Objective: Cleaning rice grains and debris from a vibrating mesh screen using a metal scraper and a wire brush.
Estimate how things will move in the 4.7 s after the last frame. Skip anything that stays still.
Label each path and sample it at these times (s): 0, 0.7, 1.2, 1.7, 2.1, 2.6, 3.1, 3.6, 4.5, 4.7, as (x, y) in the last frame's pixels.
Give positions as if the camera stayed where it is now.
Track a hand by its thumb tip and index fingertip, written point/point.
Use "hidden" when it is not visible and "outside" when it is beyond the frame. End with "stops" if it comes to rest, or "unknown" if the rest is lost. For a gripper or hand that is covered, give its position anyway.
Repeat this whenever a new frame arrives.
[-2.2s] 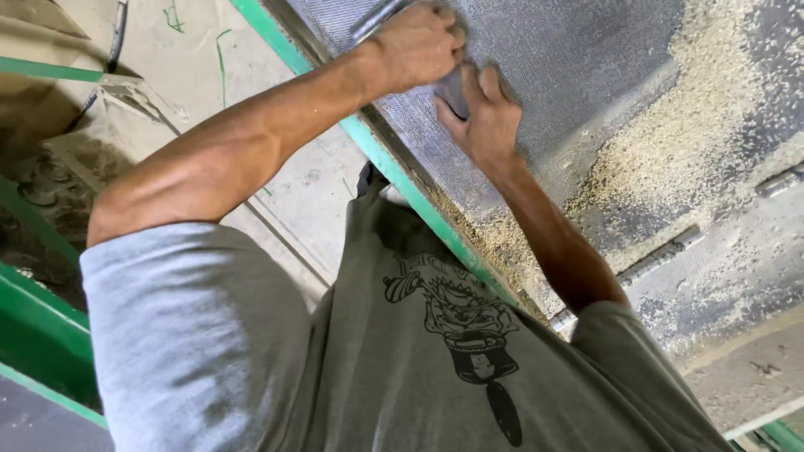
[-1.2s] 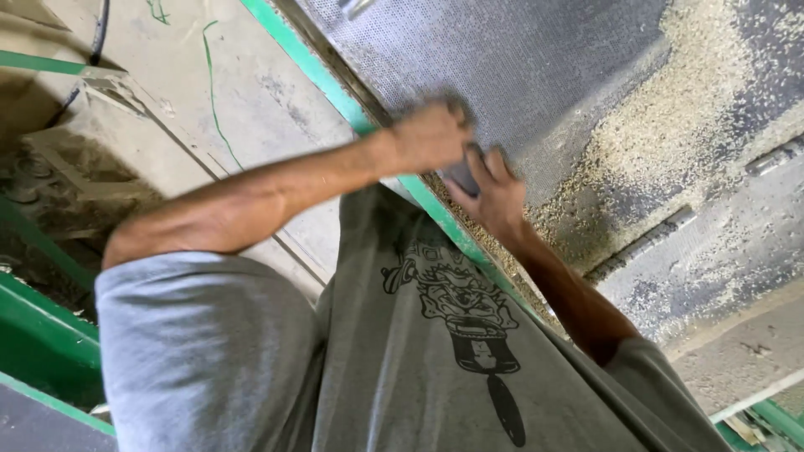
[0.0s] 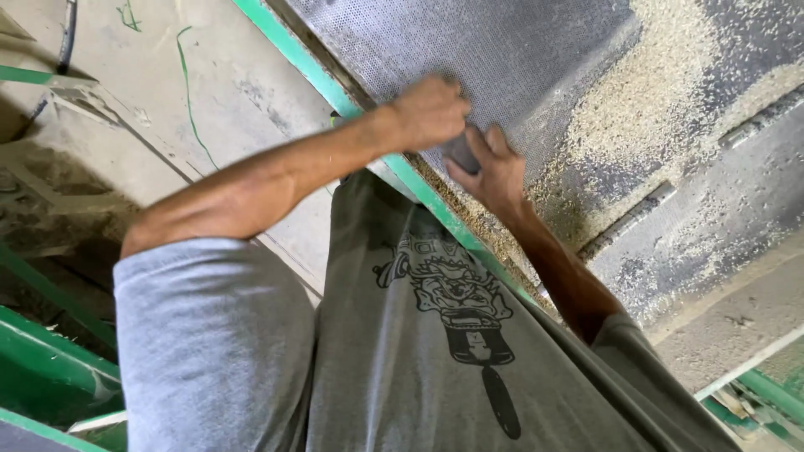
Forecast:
wooden-handled wire brush: (462, 151) (462, 138) (459, 120) (454, 162) (456, 196) (459, 184) (440, 107) (438, 108) (435, 123) (430, 138)
left hand: (436, 134)/(433, 132) (444, 120)/(442, 116) (434, 105)/(433, 99) (435, 139)/(433, 133) (434, 174)/(434, 169) (426, 157)/(435, 153) (424, 94)/(423, 90) (418, 88)/(424, 83) (411, 109)/(423, 98) (402, 126)/(422, 114)
right hand: (447, 162)/(464, 136) (447, 156)/(469, 129) (444, 129)/(464, 110) (438, 161)/(456, 138) (439, 202)/(461, 174) (443, 188)/(465, 163) (429, 119)/(450, 97) (425, 113)/(446, 89) (423, 138)/(445, 110) (420, 150)/(439, 126)

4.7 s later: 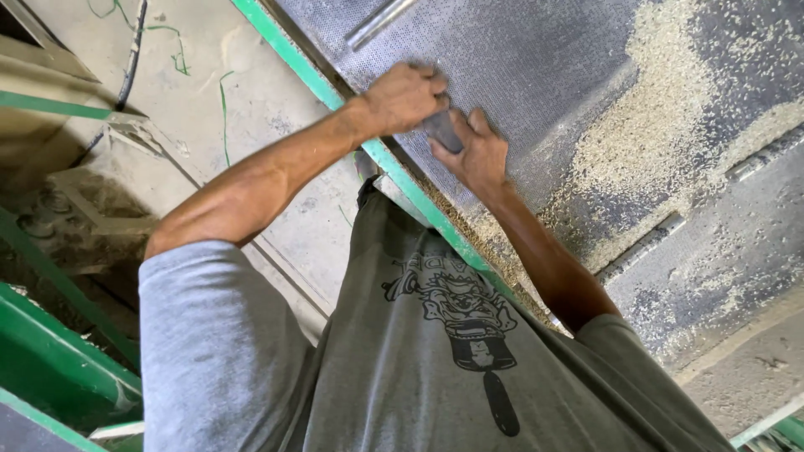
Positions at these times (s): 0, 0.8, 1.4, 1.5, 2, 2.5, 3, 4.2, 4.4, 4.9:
wooden-handled wire brush: (443, 129) (444, 135) (452, 152) (454, 107) (411, 87) (469, 170) (377, 84) (451, 92) (435, 106) (431, 69)
left hand: (416, 119)/(435, 107) (410, 113)/(429, 104) (419, 122)/(435, 114) (424, 89)/(440, 81) (355, 109)/(364, 87) (427, 181)/(427, 156) (323, 117)/(326, 90) (449, 194)/(455, 172) (441, 181)/(445, 154) (388, 61)/(396, 21)
right hand: (434, 142)/(452, 117) (430, 139)/(450, 114) (439, 149)/(457, 126) (443, 121)/(463, 93) (400, 121)/(397, 82) (459, 192)/(455, 161) (370, 117)/(360, 76) (434, 114)/(438, 74) (426, 117)/(429, 79) (418, 88)/(421, 34)

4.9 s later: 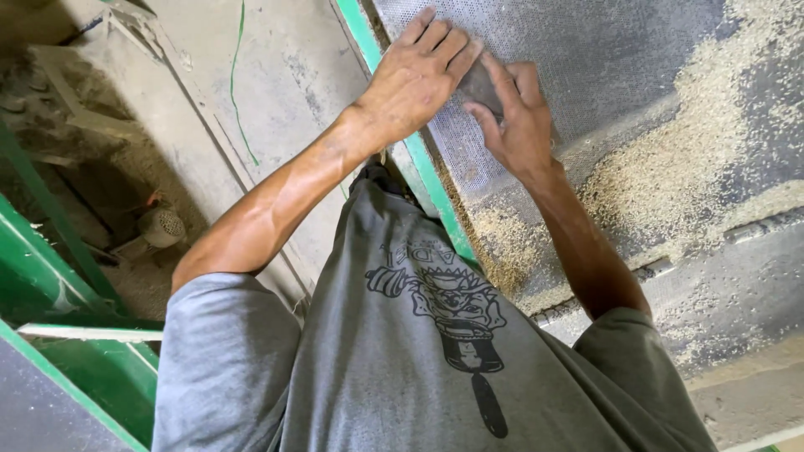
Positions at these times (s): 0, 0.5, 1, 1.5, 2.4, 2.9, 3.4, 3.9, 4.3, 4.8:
wooden-handled wire brush: (487, 95) (487, 139) (517, 151) (508, 163) (462, 168) (456, 168) (452, 121) (461, 164) (455, 157) (458, 136)
left hand: (450, 75)/(470, 41) (432, 84)/(486, 53) (425, 96)/(400, 91) (414, 98)/(391, 106) (411, 64)/(414, 54) (447, 169)/(447, 125) (467, 196)/(456, 124) (471, 207)/(460, 148) (456, 179)/(454, 137) (454, 142)/(451, 96)
right hand: (467, 107)/(488, 59) (478, 159)/(500, 148) (502, 177)/(521, 168) (497, 194)/(511, 189) (463, 197)/(477, 160) (457, 199)/(469, 163) (457, 166)/(468, 130) (463, 188)/(474, 149) (448, 184)/(465, 128) (432, 150)/(476, 93)

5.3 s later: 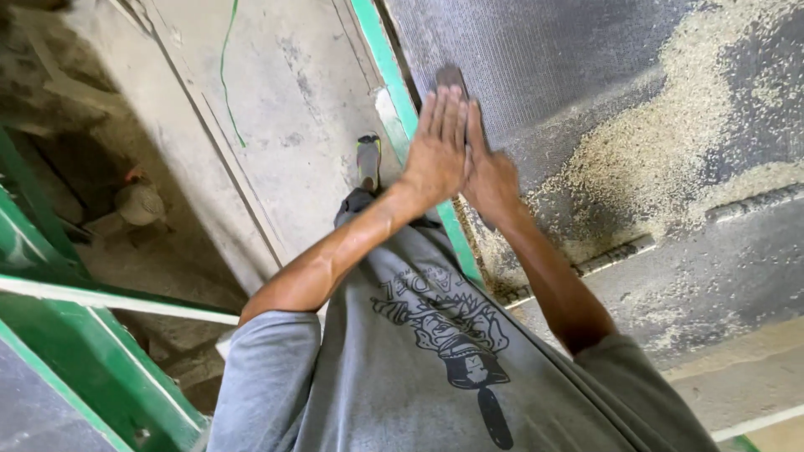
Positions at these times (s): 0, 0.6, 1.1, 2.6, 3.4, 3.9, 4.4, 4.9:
wooden-handled wire brush: (469, 148) (473, 93) (474, 64) (479, 72) (468, 95) (464, 51) (489, 173) (479, 72)
left hand: (473, 148)/(466, 100) (479, 100)/(474, 50) (477, 70)/(472, 17) (483, 78)/(475, 32) (464, 106)/(464, 49) (458, 66)/(451, 13) (482, 177)/(480, 129) (469, 89)/(459, 68)
right hand: (446, 156)/(482, 105) (458, 108)/(495, 54) (457, 82)/(492, 18) (467, 83)/(498, 25) (456, 110)/(481, 45) (447, 76)/outside (474, 180)/(494, 127) (455, 97)/(475, 24)

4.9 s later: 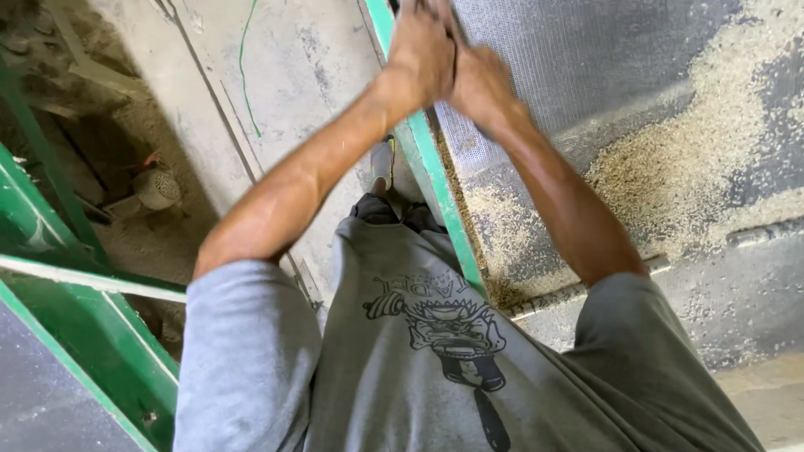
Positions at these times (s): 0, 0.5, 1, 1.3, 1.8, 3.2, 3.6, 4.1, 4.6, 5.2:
wooden-handled wire brush: (450, 55) (457, 148) (469, 191) (496, 247) (416, 62) (475, 168) (458, 105) (450, 68) (476, 177) (501, 112)
left hand: (441, 74)/(431, 53) (446, 152)/(448, 107) (454, 198)/(457, 171) (481, 254)/(486, 218) (410, 72)/(390, 65) (462, 164)/(471, 121) (454, 112)/(452, 70) (443, 75)/(439, 52) (466, 176)/(469, 134) (481, 124)/(480, 83)
right hand: (427, 82)/(441, 3) (440, 158)/(460, 99) (456, 199)/(470, 156) (484, 264)/(494, 212) (400, 80)/(416, 24) (458, 172)/(479, 128) (441, 119)/(475, 61) (445, 89)/(462, 29) (461, 183)/(478, 140) (482, 120)/(513, 67)

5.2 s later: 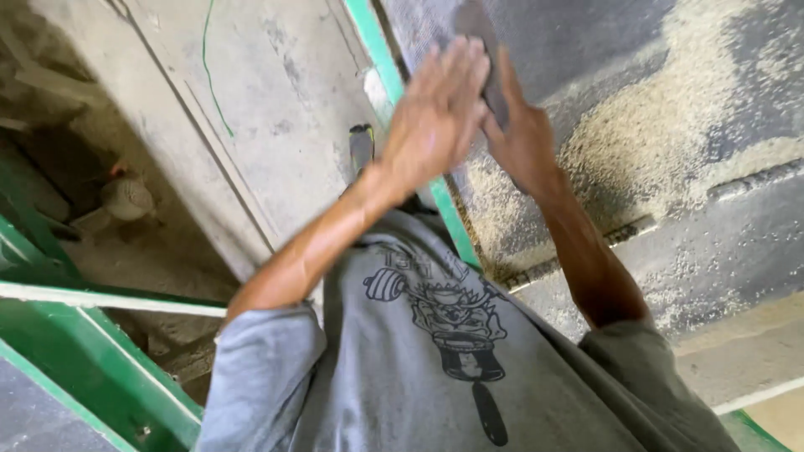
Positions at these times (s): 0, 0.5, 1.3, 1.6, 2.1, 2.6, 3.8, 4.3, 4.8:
wooden-handled wire brush: (496, 98) (503, 166) (559, 156) (545, 151) (485, 115) (479, 123) (478, 186) (466, 186) (440, 86)
left hand: (477, 110)/(476, 67) (544, 243)/(550, 183) (471, 93)/(478, 80) (469, 106)/(476, 100) (271, 150)/(244, 140) (492, 164)/(479, 104) (463, 159)/(465, 123) (442, 216)/(444, 184) (442, 109)/(426, 72)
right hand: (477, 106)/(508, 50) (486, 170)/(498, 123) (559, 150)/(578, 113) (539, 147)/(561, 105) (466, 124)/(499, 74) (474, 131)/(486, 94) (477, 211)/(485, 161) (453, 203)/(475, 148) (429, 102)/(444, 41)

